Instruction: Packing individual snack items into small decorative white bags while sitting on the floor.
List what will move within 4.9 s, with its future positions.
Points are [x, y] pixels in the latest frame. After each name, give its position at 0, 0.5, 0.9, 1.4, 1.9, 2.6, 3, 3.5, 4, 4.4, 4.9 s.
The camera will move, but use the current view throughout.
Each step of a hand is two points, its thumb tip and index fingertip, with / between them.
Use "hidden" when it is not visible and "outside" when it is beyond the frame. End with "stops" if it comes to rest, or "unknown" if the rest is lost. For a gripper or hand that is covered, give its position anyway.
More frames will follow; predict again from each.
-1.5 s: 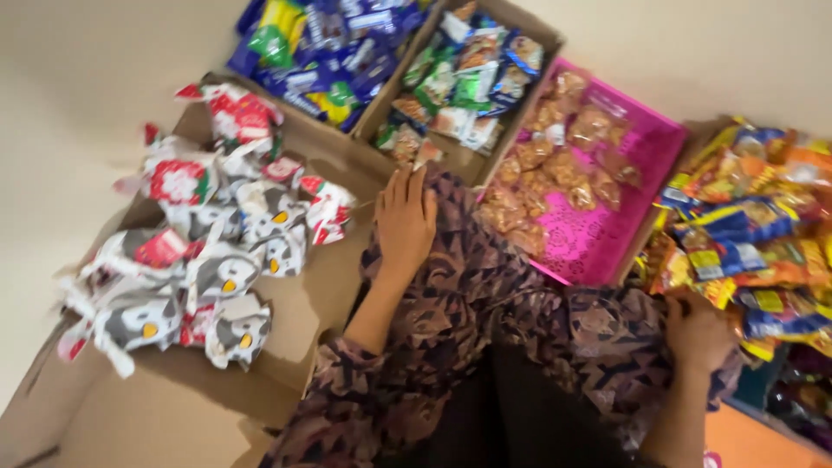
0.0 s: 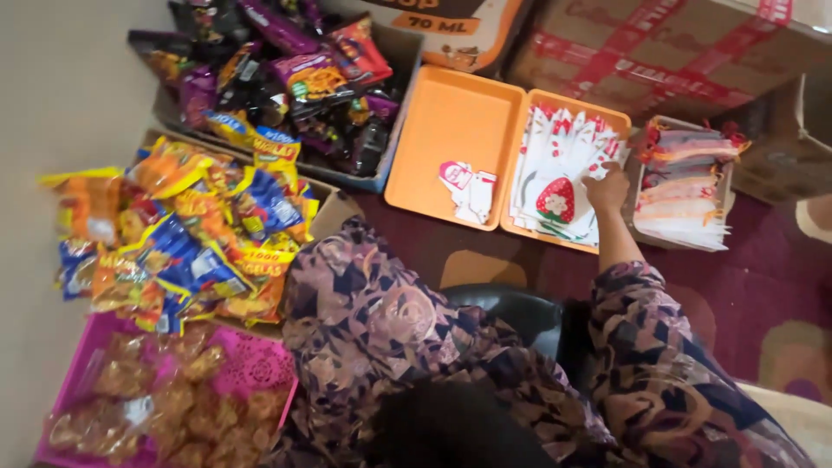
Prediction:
white strawberry-print gift bag: [556, 192] [557, 184] [512, 136] [259, 273] [259, 378] outside [250, 466] outside outside outside outside
clear packet of brown snacks: hidden hidden hidden hidden hidden hidden hidden hidden [114, 457] outside outside
right hand: [582, 177]/[601, 164] [588, 178]/[604, 165] [540, 132]/[540, 125] [315, 268]/[311, 268] [290, 346]/[273, 345] outside [240, 445]/[245, 434] outside/[104, 465] outside/[100, 457] outside outside

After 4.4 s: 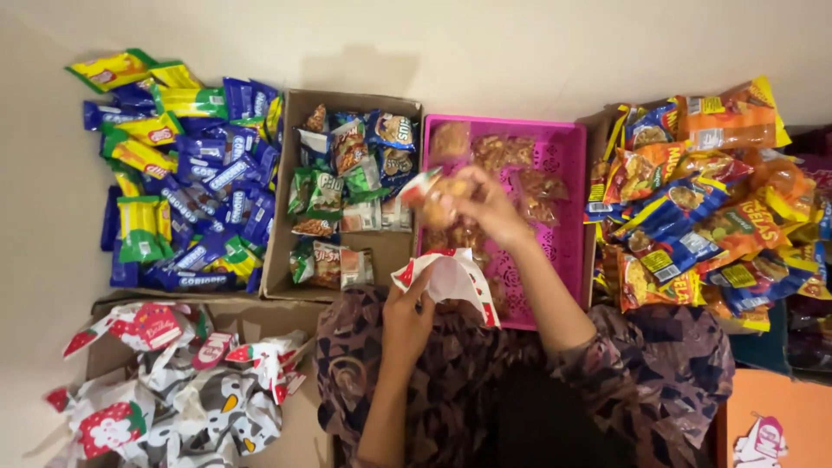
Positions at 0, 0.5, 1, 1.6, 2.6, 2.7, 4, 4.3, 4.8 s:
white strawberry-print gift bag: [449, 279] [468, 316] [481, 374] [483, 364] [467, 348] [465, 347] [336, 238] [323, 222] [328, 240]
clear packet of brown snacks: [439, 199] [473, 331] hidden hidden hidden hidden [328, 235] [314, 223] [321, 238]
small blue and white snack packet: [393, 130] [393, 130] [393, 130] [393, 130] [393, 130] [393, 130] hidden [392, 146] [387, 207]
left hand: [426, 298]/[430, 271] [468, 333]/[461, 300] [475, 409]/[484, 359] [501, 414]/[506, 363] [464, 348]/[469, 327] [468, 354]/[474, 333] [333, 258]/[301, 238] [327, 248]/[292, 229] [323, 260]/[294, 240]
right hand: [445, 202]/[453, 182] [494, 341]/[493, 316] [524, 400]/[507, 397] [506, 365]/[501, 358] [474, 346]/[485, 329] [471, 337]/[484, 326] [362, 162]/[347, 116] [358, 179]/[343, 151] [391, 246]/[369, 215]

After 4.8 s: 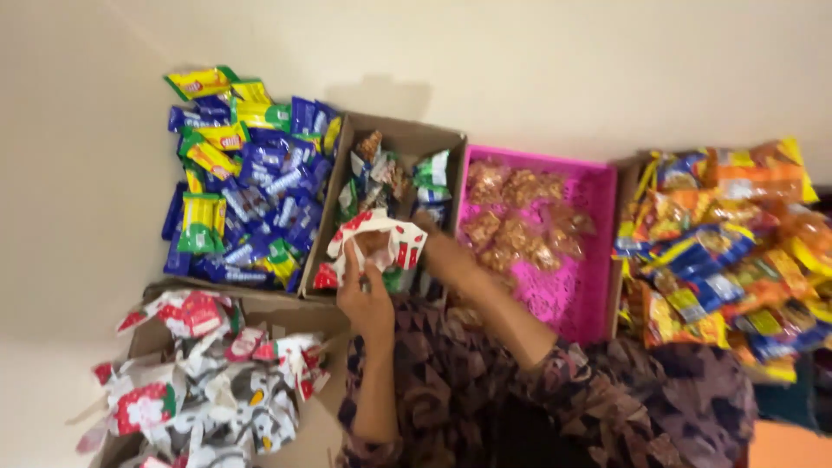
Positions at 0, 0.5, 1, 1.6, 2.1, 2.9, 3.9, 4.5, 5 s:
white strawberry-print gift bag: [377, 244] [487, 353] [532, 396] [518, 381] [498, 389] [356, 275] [518, 425] outside [555, 467]
small blue and white snack packet: [429, 224] [553, 375] [592, 448] hidden hidden hidden hidden hidden hidden
dark blue cookie packet: hidden hidden hidden hidden hidden [274, 268] [522, 445] outside [532, 449]
left hand: [370, 262]/[348, 240] [492, 369]/[493, 340] [543, 430]/[545, 381] [524, 422]/[536, 376] [516, 427]/[521, 386] [294, 271]/[279, 253] [492, 433]/[489, 408] [529, 452]/[537, 435] [525, 466]/[540, 457]
right hand: [429, 260]/[413, 228] [543, 369]/[568, 349] [571, 430]/[567, 412] [519, 417]/[515, 400] [529, 405]/[523, 393] [362, 271]/[364, 248] [535, 399]/[525, 416] outside [552, 448]/[550, 441]

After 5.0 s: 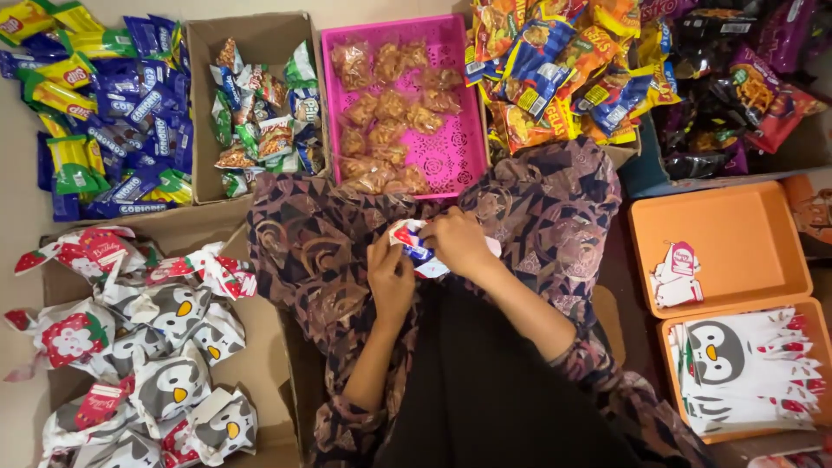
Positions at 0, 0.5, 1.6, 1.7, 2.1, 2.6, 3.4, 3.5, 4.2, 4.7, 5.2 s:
white strawberry-print gift bag: [432, 251] [425, 256] [464, 274] [468, 279] [480, 287] [524, 282] [543, 281] [535, 281] [519, 277] [510, 261] [506, 266]
pink and white gift tag: hidden hidden hidden hidden hidden [691, 280] [664, 200] [638, 210] [584, 254] [559, 244] [520, 234]
left hand: [405, 255]/[410, 239] [410, 253]/[364, 198] [466, 263]/[458, 244] [465, 265]/[463, 254] [466, 266]/[470, 263] [514, 252]/[517, 260] [543, 256]/[542, 260] [535, 257]/[534, 261] [523, 261]/[523, 265] [513, 249]/[515, 234] [516, 254]/[510, 257]
right hand: [431, 243]/[429, 239] [423, 250]/[423, 224] [451, 232]/[454, 213] [469, 222]/[475, 205] [595, 213]/[598, 205] [695, 298]/[708, 286] [679, 215]/[680, 208] [654, 225]/[651, 222] [584, 225]/[595, 222] [569, 249]/[564, 236] [523, 240]/[519, 239]

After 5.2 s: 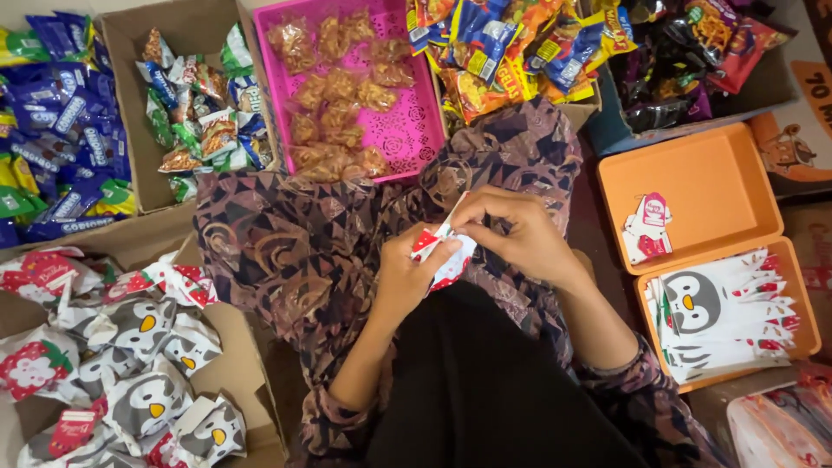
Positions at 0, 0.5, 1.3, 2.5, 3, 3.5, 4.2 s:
white strawberry-print gift bag: [446, 257] [432, 241] [409, 244] [412, 252] [413, 250] [413, 248] [409, 254]
pink and white gift tag: [454, 224] [425, 202] hidden hidden hidden hidden hidden
left hand: [458, 243]/[453, 246] [442, 229]/[440, 241] [404, 228]/[406, 224] [417, 232]/[420, 231] [424, 231]/[424, 231] [419, 229]/[419, 223] [426, 237]/[410, 226]
right hand: [458, 230]/[453, 229] [453, 218]/[436, 214] [438, 228]/[434, 222] [431, 222]/[428, 223] [436, 219]/[422, 220] [432, 224]/[428, 211] [420, 243]/[418, 206]

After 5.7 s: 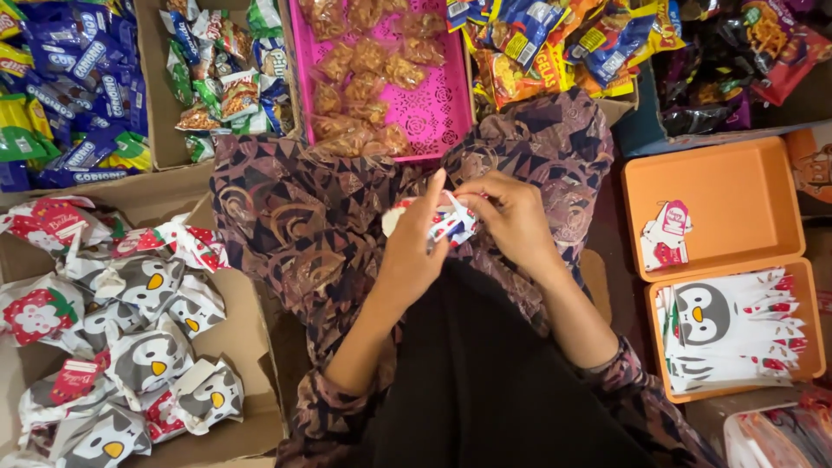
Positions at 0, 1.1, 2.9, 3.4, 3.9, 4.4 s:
white strawberry-print gift bag: [442, 221] [452, 223] [155, 305] [23, 371] [18, 386] [18, 386]
pink and white gift tag: [395, 221] [487, 232] hidden hidden [1, 433] hidden
left hand: [444, 236]/[440, 173] [426, 230]/[416, 241] [155, 325]/[115, 331] [27, 378]/outside [136, 298]/[101, 307] [255, 154]/[233, 157]
right hand: [458, 203]/[456, 200] [472, 190]/[477, 173] unknown

